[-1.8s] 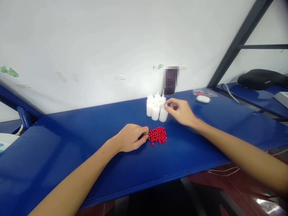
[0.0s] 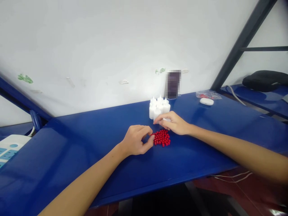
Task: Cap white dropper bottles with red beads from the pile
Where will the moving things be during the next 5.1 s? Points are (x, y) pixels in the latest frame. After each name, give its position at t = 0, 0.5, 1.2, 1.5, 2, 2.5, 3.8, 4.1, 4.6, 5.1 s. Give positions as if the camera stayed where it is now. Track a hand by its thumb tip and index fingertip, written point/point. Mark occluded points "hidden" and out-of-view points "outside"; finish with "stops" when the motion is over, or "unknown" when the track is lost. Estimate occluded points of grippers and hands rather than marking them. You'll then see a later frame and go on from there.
white plastic dropper top: (166, 119) (162, 116) (163, 122) (163, 123) (163, 124) (158, 120) (162, 121) (164, 123) stops
left hand: (152, 136)/(150, 139) (147, 126)/(145, 129) (158, 121)/(160, 121) (158, 123)/(159, 124) (158, 123)/(161, 120) (149, 113)/(149, 118) (153, 127)/(152, 128) (156, 130)/(159, 131) (153, 132)/(156, 132) (154, 123)/(155, 122)
right hand: (159, 123)/(155, 126) (155, 117)/(154, 121) (160, 115)/(162, 127) (157, 119)/(159, 128) (158, 118)/(161, 128) (158, 115)/(158, 123) (158, 117)/(159, 125) (158, 118)/(162, 127) (159, 118)/(159, 126) (158, 117)/(161, 128)

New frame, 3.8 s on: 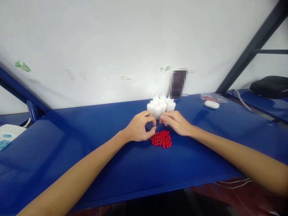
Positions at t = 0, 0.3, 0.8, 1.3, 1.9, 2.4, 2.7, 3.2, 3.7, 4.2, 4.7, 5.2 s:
white plastic dropper top: (164, 121) (166, 124) (166, 124) (166, 124) (163, 126) (156, 126) (151, 126) (144, 127) (143, 127) (142, 127) (141, 128) hidden
small red bead: hidden hidden hidden hidden hidden hidden hidden (141, 113) (147, 117) hidden hidden hidden
left hand: (154, 128)/(153, 128) (157, 130)/(160, 132) (153, 132)/(157, 132) (155, 123)/(157, 122) (160, 123)/(163, 122) (160, 123)/(161, 125) (160, 123)/(161, 124) (144, 113)/(140, 117) (147, 121)/(145, 119) (143, 117)/(145, 119) (143, 115)/(142, 121) (147, 117)/(143, 127)
right hand: (160, 117)/(161, 125) (160, 118)/(164, 128) (161, 118)/(161, 127) (160, 117)/(162, 129) (158, 121)/(163, 130) (158, 121)/(164, 130) (158, 121)/(163, 129) (156, 123)/(160, 128) (165, 116)/(164, 122) (163, 117)/(163, 124) (161, 118)/(163, 126) (160, 118)/(163, 126)

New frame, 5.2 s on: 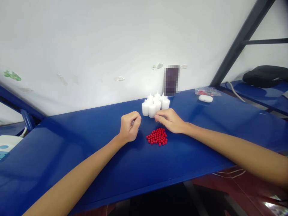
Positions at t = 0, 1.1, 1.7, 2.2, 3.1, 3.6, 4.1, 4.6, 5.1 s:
white plastic dropper top: hidden hidden hidden (161, 120) (158, 116) (160, 118) (160, 123) (160, 129) (161, 130)
left hand: (140, 116)/(138, 126) (140, 127)/(141, 134) (138, 126)/(145, 119) (142, 129)/(135, 136) (146, 140)/(142, 143) (149, 139)/(144, 139) (153, 133)/(147, 138) (156, 132)/(150, 135) (156, 134)/(152, 135)
right hand: (154, 116)/(158, 124) (154, 117)/(157, 124) (155, 116)/(155, 123) (157, 113)/(154, 119) (157, 115)/(155, 119) (161, 116)/(159, 123) (160, 122)/(159, 129) (160, 132)/(152, 129) (152, 136)/(147, 126)

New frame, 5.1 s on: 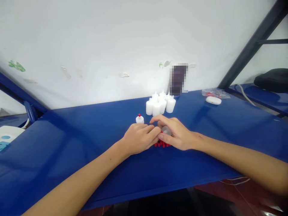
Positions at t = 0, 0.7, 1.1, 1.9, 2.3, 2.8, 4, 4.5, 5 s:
white plastic dropper top: (166, 130) (164, 127) (140, 110) (139, 115) (137, 116) (142, 115) stops
white plastic dropper top: hidden hidden hidden hidden hidden hidden (161, 124) (154, 118) (146, 112)
left hand: (160, 135)/(156, 135) (160, 131)/(157, 132) (135, 107)/(131, 121) (138, 110)/(126, 121) (138, 108)/(127, 119) (150, 126)/(143, 129) (156, 122)/(159, 120) (155, 122)/(160, 119) (157, 121)/(161, 119)
right hand: (156, 136)/(151, 125) (159, 131)/(152, 125) (163, 114)/(161, 119) (160, 116)/(159, 121) (159, 118)/(154, 118) (154, 121)/(154, 125) (157, 120)/(157, 125) (157, 121)/(161, 126) (157, 119)/(159, 123)

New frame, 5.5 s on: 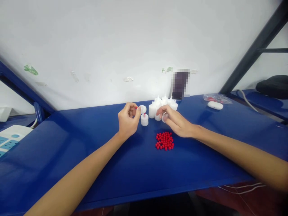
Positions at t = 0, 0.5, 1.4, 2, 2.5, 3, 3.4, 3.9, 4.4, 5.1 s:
white plastic dropper top: (143, 109) (146, 113) stops
white plastic dropper top: (165, 118) (168, 115) (170, 119) (167, 117) (165, 123) (168, 126) (161, 121) (154, 114) (147, 108) (147, 110)
small red bead: (137, 109) (145, 111) (147, 110) (147, 110) (147, 110) (147, 110) (147, 110) (147, 110) hidden hidden
small red bead: hidden hidden hidden (158, 134) (159, 122) hidden hidden hidden (144, 107) (145, 105)
left hand: (140, 108)/(137, 110) (145, 113)/(147, 109) (152, 134)/(156, 132) (155, 136)/(158, 135) (157, 125)/(160, 122) (160, 130)/(164, 128) (160, 129)/(165, 126) (163, 129)/(168, 127) (145, 109)/(145, 107) (146, 108)/(147, 106)
right hand: (164, 119)/(158, 116) (166, 105)/(162, 115) (164, 112)/(164, 121) (164, 119)/(168, 126) (160, 124)/(162, 127) (162, 128)/(168, 131) (161, 127)/(166, 132) (163, 126)/(163, 133) (184, 96)/(182, 100) (174, 104)/(175, 104)

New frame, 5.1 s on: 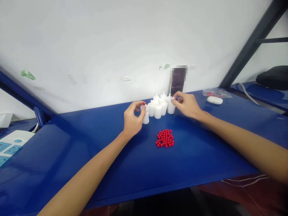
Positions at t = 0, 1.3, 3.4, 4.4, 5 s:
white plastic dropper top: (146, 121) (134, 117) (129, 116) stops
white plastic dropper top: (146, 117) (134, 114) (128, 113) stops
white plastic dropper top: (146, 113) (133, 110) (127, 109) stops
white plastic dropper top: (145, 109) (132, 107) (126, 106) stops
stack of white dropper tops: (171, 106) (166, 118) (166, 116) (164, 119) (164, 119)
small red bead: (144, 104) (131, 101) (125, 101) stops
left hand: (144, 107)/(145, 105) (132, 105)/(132, 103) (166, 197)/(165, 199) (158, 143)/(150, 146) (156, 135)/(146, 140)
right hand: (172, 101)/(174, 101) (164, 114)/(157, 114) (159, 119)/(152, 116) (160, 121)/(155, 119) (159, 122)/(154, 120)

